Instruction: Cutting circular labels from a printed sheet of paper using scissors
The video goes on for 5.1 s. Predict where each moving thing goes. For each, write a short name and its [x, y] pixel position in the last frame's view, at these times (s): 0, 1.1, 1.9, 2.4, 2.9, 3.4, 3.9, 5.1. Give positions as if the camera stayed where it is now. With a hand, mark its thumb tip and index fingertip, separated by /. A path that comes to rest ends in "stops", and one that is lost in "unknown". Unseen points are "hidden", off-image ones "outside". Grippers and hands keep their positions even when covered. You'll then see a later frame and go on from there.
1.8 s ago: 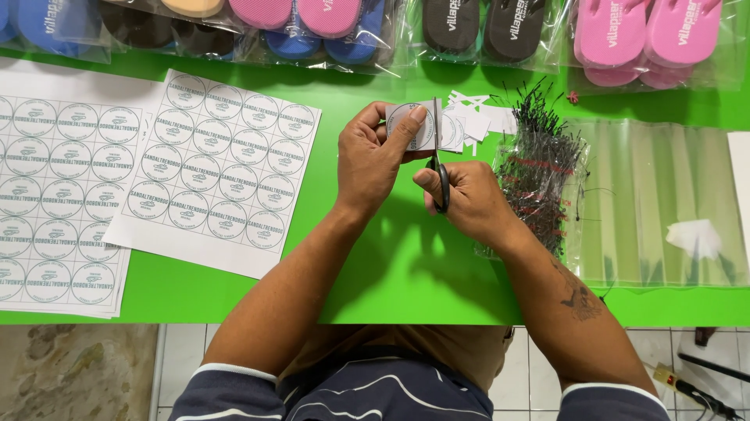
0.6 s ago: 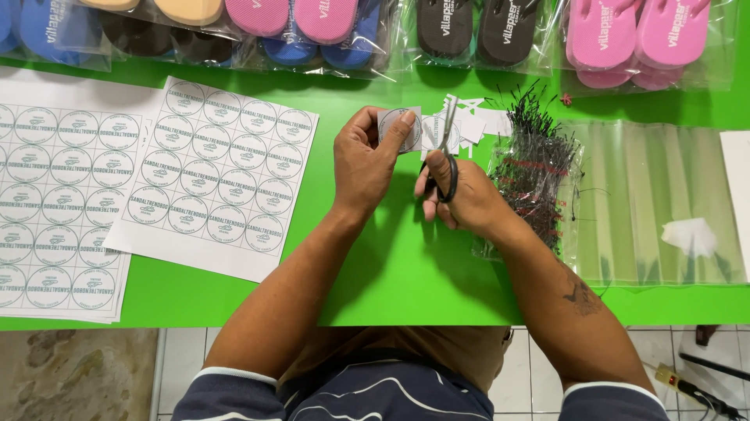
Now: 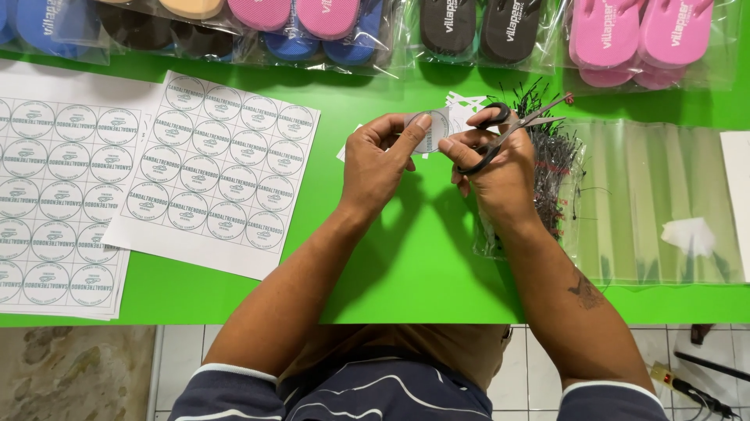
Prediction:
black-handled scissors: [511, 126] [512, 125] [500, 129] [524, 121] [487, 132] [483, 118] [495, 120] [437, 159]
square paper label with round logo: [346, 151] [346, 151] [367, 148] [375, 153] [400, 153] [432, 143] [413, 121] [398, 95]
left hand: [431, 119]/[428, 121] [403, 158]/[425, 149] [380, 163]/[345, 129] [384, 172]/[346, 138] [408, 173]/[400, 137] [437, 149]/[428, 149] [421, 117]/[414, 130] [404, 99]/[395, 115]
right hand: [443, 139]/[472, 124] [468, 125]/[492, 109] [463, 123]/[485, 111] [489, 108]/[512, 100] [445, 130]/[468, 114] [450, 133]/[475, 120] [465, 126]/[449, 142] [428, 164]/[423, 204]

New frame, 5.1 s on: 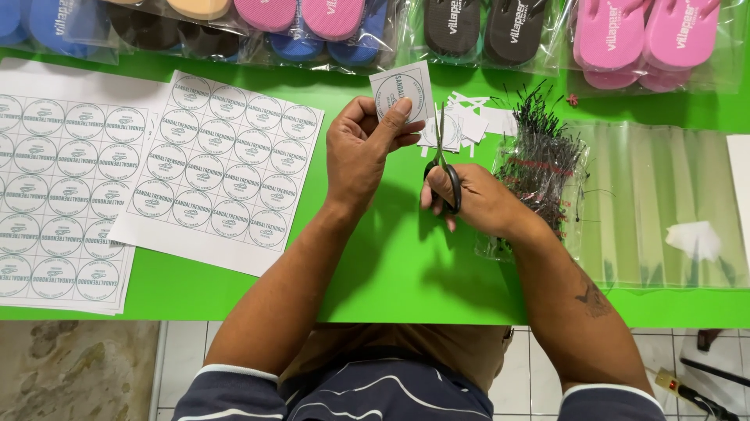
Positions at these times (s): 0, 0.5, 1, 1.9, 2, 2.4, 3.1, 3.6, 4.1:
square paper label with round logo: [402, 94] [411, 103] [412, 104] [412, 106] [412, 106] [411, 105] [410, 105] [409, 104] [399, 112]
right hand: [432, 163]/[426, 204] [428, 172]/[424, 210] [428, 171]/[426, 210] [427, 167]/[426, 211] [427, 167]/[427, 211] [425, 168]/[427, 212] [422, 167]/[424, 213] [421, 167]/[426, 213] [412, 177]/[424, 213]

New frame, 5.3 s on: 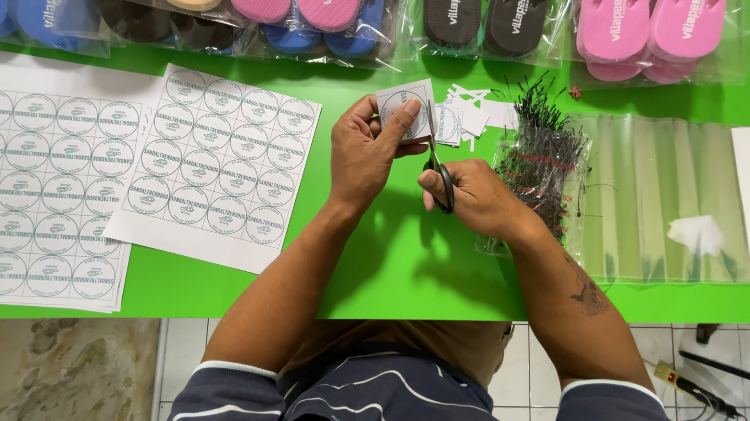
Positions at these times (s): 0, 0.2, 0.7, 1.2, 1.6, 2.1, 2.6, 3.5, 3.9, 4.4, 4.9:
square paper label with round logo: [404, 111] [405, 111] [404, 111] [404, 111] [404, 110] [404, 117] [407, 118] [405, 118] [405, 117] [404, 120] [410, 127]

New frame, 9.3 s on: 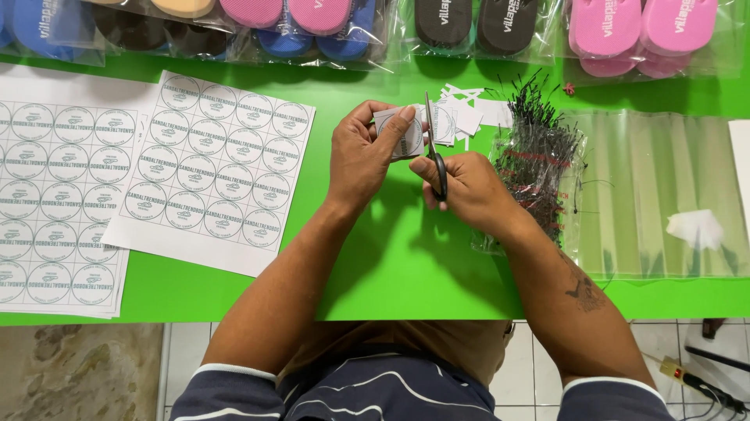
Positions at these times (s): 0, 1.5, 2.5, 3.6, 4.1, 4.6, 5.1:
black-handled scissors: [432, 150] [491, 115] [422, 156] stops
square paper label with round logo: [398, 132] [408, 104] [396, 101] stops
right hand: [413, 156]/[428, 206] [446, 129]/[440, 136] [418, 167]/[418, 203] [419, 163]/[418, 201] [415, 161]/[417, 203] stops

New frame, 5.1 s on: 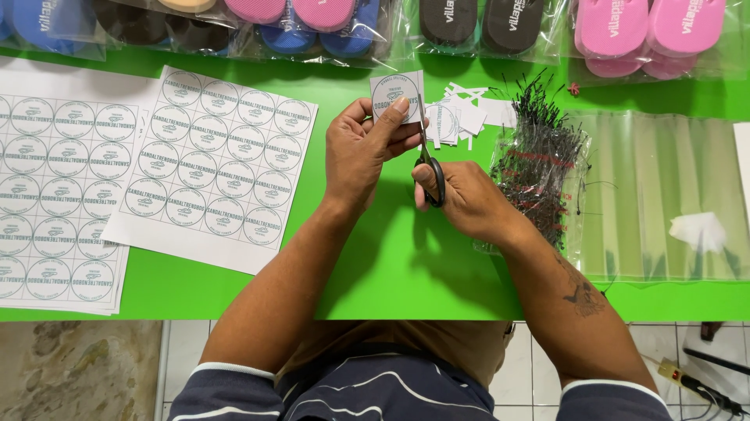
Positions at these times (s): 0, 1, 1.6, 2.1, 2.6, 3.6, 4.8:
square paper label with round logo: [396, 99] [381, 108] [390, 114] [389, 114] [389, 113] [386, 114] [395, 120]
right hand: [415, 158]/[419, 206] [403, 173]/[414, 204] [413, 169]/[417, 203] stops

